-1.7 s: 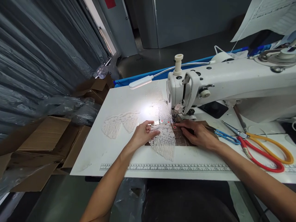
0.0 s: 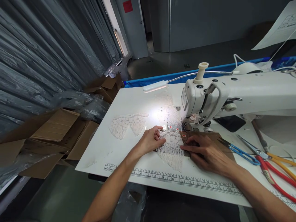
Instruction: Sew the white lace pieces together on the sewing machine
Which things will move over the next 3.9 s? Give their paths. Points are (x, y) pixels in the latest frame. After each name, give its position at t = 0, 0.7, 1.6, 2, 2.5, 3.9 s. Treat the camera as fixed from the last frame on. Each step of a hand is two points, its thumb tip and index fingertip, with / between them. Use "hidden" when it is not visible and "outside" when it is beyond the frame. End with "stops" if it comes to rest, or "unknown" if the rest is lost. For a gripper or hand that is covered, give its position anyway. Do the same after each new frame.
white lace piece: (171, 144) (174, 145) (177, 137) (177, 136) (177, 135) (179, 133)
left hand: (166, 141)/(165, 131) (181, 147)/(180, 138) (182, 140)/(182, 129) (182, 139)/(183, 129) (183, 139)/(183, 129) (182, 141)/(182, 134)
right hand: (192, 153)/(180, 150) (191, 152)/(179, 148) (191, 147)/(182, 138) (191, 146)/(182, 138) (190, 146)/(182, 138) (190, 143)/(184, 133)

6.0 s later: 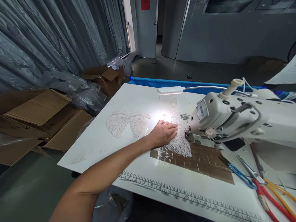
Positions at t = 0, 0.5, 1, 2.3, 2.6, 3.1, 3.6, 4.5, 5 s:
white lace piece: (178, 139) (180, 135) (183, 135) (184, 135) (184, 135) (183, 133) (183, 134) (182, 134) (181, 129)
left hand: (177, 134)/(178, 132) (179, 138)/(182, 130) (183, 152)/(179, 151) (184, 150)/(181, 151) (185, 152)/(183, 151) (185, 153)/(183, 152) (184, 153)/(181, 153) (181, 163)/(184, 156) (182, 161)/(182, 155)

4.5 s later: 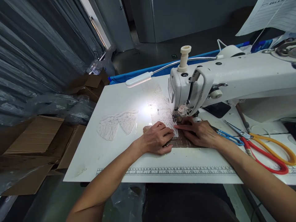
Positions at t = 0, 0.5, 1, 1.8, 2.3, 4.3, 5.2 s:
white lace piece: (167, 119) (164, 115) (163, 113) (161, 109) (160, 107) (158, 100) (158, 100)
white lace piece: (117, 124) (117, 124) (117, 124) (117, 124) (117, 124) (172, 143) (178, 142)
left hand: (173, 146)/(174, 138) (173, 144)/(173, 138) (173, 142)/(175, 132) (174, 139)/(173, 125) (174, 137)/(173, 122) (164, 129)/(161, 126) (159, 132)/(159, 125)
right hand: (184, 133)/(175, 127) (185, 133)/(175, 127) (183, 131)/(175, 124) (184, 131)/(176, 124) (188, 121)/(184, 121) (185, 128)/(179, 122) (187, 134)/(185, 135)

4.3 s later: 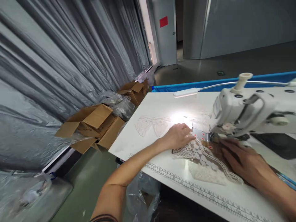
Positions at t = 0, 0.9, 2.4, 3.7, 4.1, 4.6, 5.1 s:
white lace piece: (203, 159) (213, 160) (196, 153) (196, 153) (195, 152) (197, 153) (197, 155)
left hand: (198, 142)/(194, 138) (193, 142)/(194, 136) (194, 146)/(190, 134) (192, 141)/(191, 139) (190, 142)/(190, 139) (201, 144)/(195, 141) (202, 152)/(204, 140)
right hand: (224, 150)/(217, 141) (227, 156)/(223, 158) (216, 157)/(206, 143) (219, 167)/(205, 157) (219, 166)/(204, 156) (224, 156)/(210, 147) (204, 147)/(205, 149)

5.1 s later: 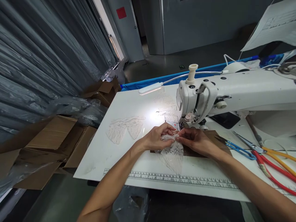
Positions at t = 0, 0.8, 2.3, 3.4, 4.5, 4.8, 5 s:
white lace piece: (172, 149) (174, 151) (173, 148) (175, 140) stops
left hand: (175, 145)/(175, 133) (180, 148)/(179, 127) (175, 136)/(176, 136) (179, 137)/(180, 130) stops
right hand: (176, 139)/(177, 140) (179, 137)/(178, 130) (188, 153)/(177, 146) (189, 147)/(181, 138) stops

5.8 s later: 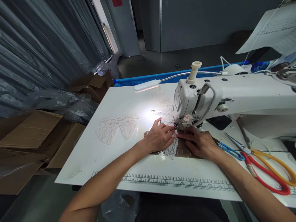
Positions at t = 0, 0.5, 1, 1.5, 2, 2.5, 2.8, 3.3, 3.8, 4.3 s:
left hand: (174, 138)/(176, 134) (174, 137)/(175, 134) (174, 137)/(176, 133) (174, 138)/(176, 133) (173, 138)/(176, 134) (175, 139)/(176, 133) (175, 139)/(176, 134) (175, 138)/(176, 132) (175, 138)/(176, 132) (172, 152)/(174, 144)
right hand: (186, 142)/(177, 135) (190, 137)/(180, 132) (189, 136)/(181, 133) (185, 143)/(175, 138) (185, 143)/(174, 138) (186, 144)/(175, 138) (186, 144)/(175, 138) (186, 143)/(175, 136) (186, 142)/(176, 136) (190, 141)/(180, 135)

